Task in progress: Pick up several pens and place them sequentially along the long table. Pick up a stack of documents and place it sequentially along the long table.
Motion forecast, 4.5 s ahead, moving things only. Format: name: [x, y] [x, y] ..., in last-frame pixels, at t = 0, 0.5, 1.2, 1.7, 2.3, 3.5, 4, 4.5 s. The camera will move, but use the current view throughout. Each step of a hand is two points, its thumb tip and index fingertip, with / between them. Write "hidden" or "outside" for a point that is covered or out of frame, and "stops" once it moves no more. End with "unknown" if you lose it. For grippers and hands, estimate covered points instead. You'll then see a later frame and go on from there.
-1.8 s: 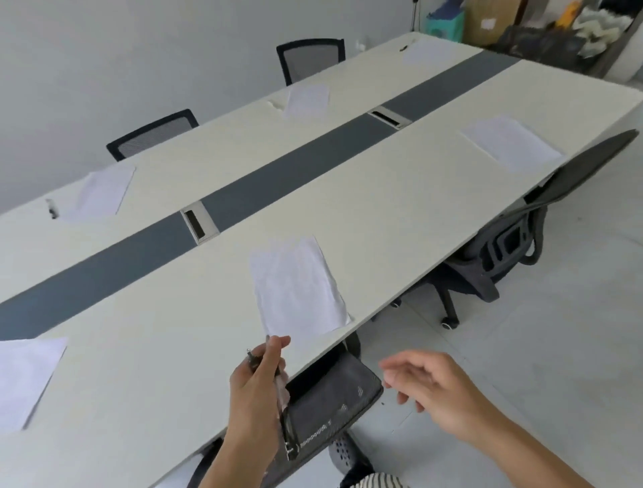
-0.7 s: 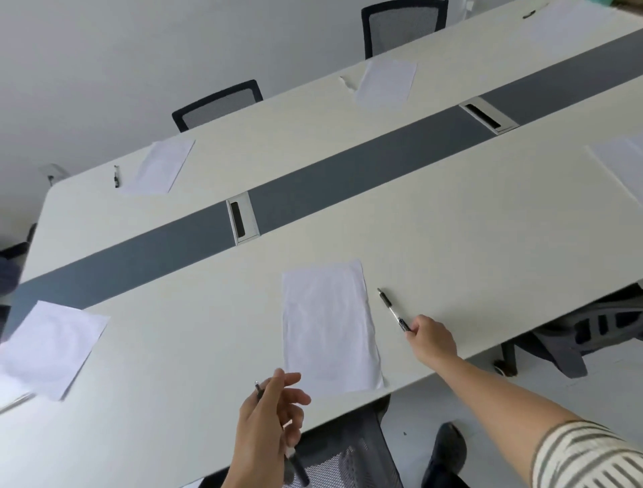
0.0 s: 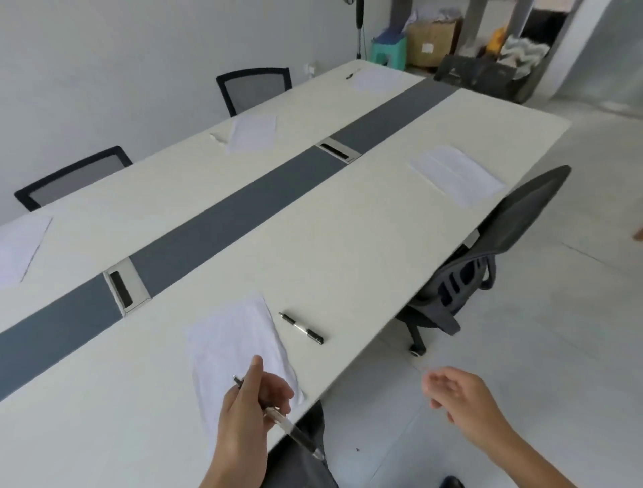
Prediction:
black and clear pen: [281, 420] [542, 372] [609, 183] [623, 127] [564, 124] [495, 158] [495, 158] hidden
left hand: [261, 357]/[288, 397] [530, 309]/[570, 346] [614, 143]/[634, 160] [615, 98]/[635, 107] [558, 113]/[559, 117] [571, 104]/[564, 113] outside outside
right hand: [423, 384]/[423, 394] outside outside outside [592, 123]/[593, 123] [609, 123]/[609, 126] outside outside

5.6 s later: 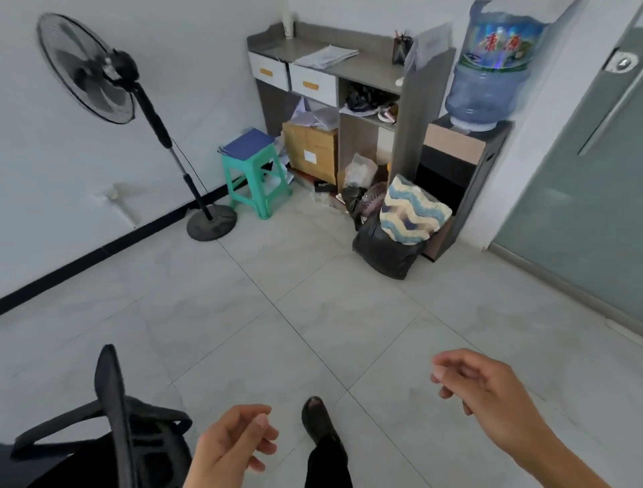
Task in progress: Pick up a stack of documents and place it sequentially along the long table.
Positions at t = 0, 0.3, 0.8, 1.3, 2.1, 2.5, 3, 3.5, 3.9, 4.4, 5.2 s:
thick stack of printed documents: [325, 56] [325, 56] [325, 56] [325, 56] [325, 56] [325, 56] [325, 55] [327, 1] [328, 23] [325, 22] [279, 41]
left hand: [261, 423]/[272, 420] [253, 243]/[261, 248] [277, 141]/[280, 149] [262, 111]/[266, 111] [281, 51]/[282, 52] [303, 48]/[305, 48] [310, 57]/[316, 57] [315, 1]/outside [318, 23]/[323, 21] [315, 21]/[318, 17] [260, 35]/[265, 40]
right hand: [437, 373]/[432, 370] [371, 249]/[367, 245] [355, 154]/[353, 151] [315, 84]/[313, 82] [324, 57]/[324, 56] [337, 47]/[346, 51] [332, 49]/[333, 51] [330, 1]/outside [330, 28]/[333, 23] [328, 27]/[328, 27] [289, 35]/[288, 42]

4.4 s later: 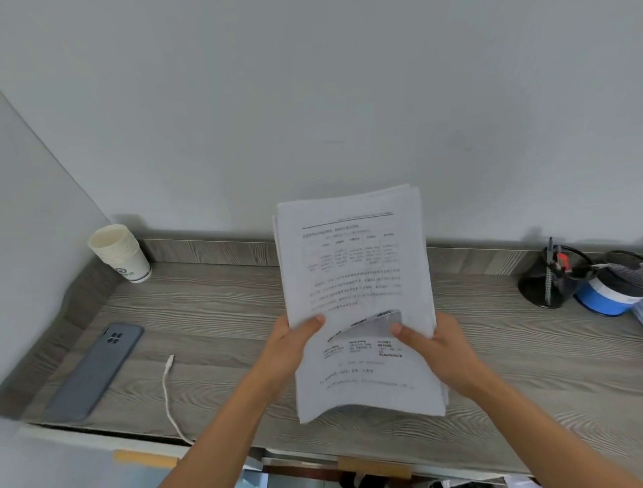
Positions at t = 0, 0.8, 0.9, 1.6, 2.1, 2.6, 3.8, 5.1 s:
thick stack of printed documents: [359, 305] outside outside hidden hidden hidden hidden hidden
left hand: [323, 317]/[332, 307] outside outside unknown
right hand: [394, 326]/[387, 322] outside outside unknown

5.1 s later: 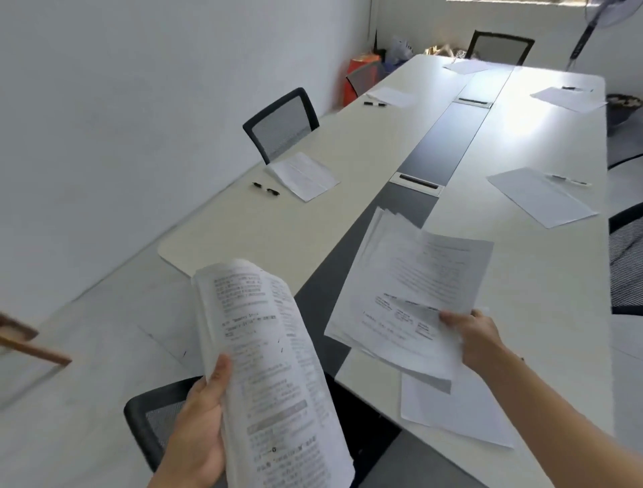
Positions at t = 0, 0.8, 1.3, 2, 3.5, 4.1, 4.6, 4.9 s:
thick stack of printed documents: [273, 377] [334, 353] [595, 471] outside outside outside outside outside
printed sheets with a wedge chart: [410, 297] [426, 298] stops
left hand: [228, 354]/[254, 349] [318, 344]/[332, 344] [547, 388]/[544, 402] outside outside outside outside outside
right hand: [438, 318]/[442, 309] [416, 339]/[419, 339] outside outside outside outside outside outside

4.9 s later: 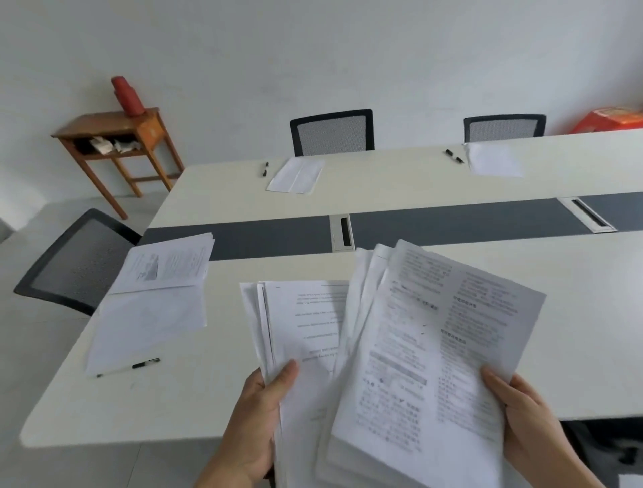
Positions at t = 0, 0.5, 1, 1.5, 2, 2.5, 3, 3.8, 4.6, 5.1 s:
thick stack of printed documents: [301, 362] [214, 397] [152, 413] [331, 395] outside outside outside outside outside outside
printed sheets with two text columns: [430, 367] [361, 329] [328, 364] [298, 348] stops
left hand: [301, 366]/[310, 359] [162, 391]/[179, 378] [117, 414]/[141, 398] [287, 372]/[309, 369] outside outside outside outside outside outside
right hand: [479, 370]/[465, 362] [390, 327]/[384, 321] [347, 347]/[365, 334] [377, 406]/[360, 408] outside unknown

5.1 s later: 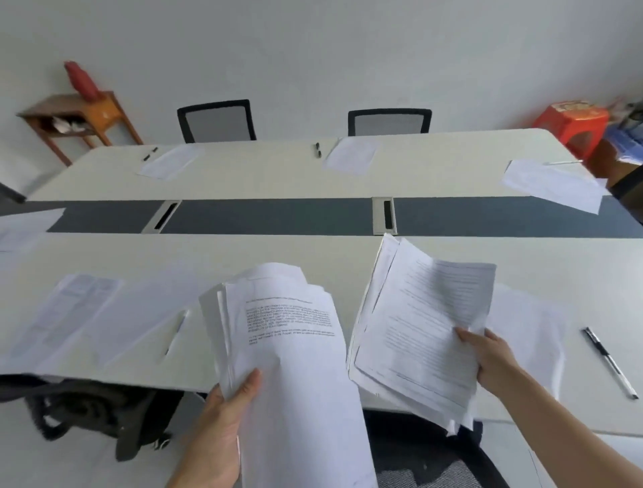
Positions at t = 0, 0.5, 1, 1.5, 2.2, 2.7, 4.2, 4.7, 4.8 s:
thick stack of printed documents: [291, 380] [250, 386] [395, 365] outside outside outside outside outside outside
printed sheets with full-page text: [422, 327] [394, 354] [391, 355] stops
left hand: [272, 366]/[271, 355] [226, 382]/[235, 368] [379, 354]/[395, 351] outside outside outside outside outside outside
right hand: [454, 335]/[456, 332] [426, 351]/[431, 350] [461, 369]/[437, 374] outside unknown

